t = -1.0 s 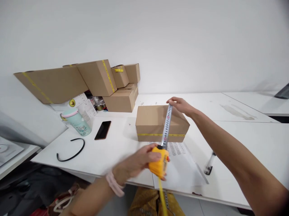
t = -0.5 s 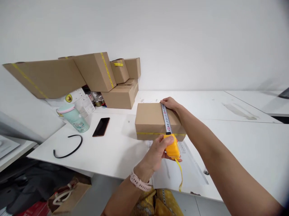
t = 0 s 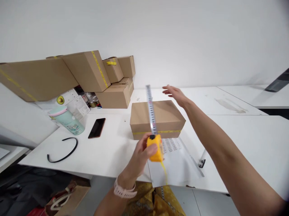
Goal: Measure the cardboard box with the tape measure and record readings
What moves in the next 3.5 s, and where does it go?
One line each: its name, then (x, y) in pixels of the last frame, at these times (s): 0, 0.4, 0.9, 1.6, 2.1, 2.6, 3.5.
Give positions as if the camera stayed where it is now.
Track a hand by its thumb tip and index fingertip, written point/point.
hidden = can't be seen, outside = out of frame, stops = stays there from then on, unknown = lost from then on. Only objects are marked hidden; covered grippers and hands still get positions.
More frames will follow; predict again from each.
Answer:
yellow tape measure: (155, 148) (131, 135) (151, 142) (162, 151) (163, 148) (163, 148) (157, 155)
cardboard box with yellow tape stripe: (157, 119) (158, 119) (159, 112) (159, 107) (159, 106) (159, 106) (159, 109)
left hand: (157, 144)/(156, 138) (133, 132)/(131, 127) (155, 142)/(151, 132) (167, 149)/(164, 143) (168, 149)/(164, 141) (168, 149)/(162, 140) (162, 159)/(159, 145)

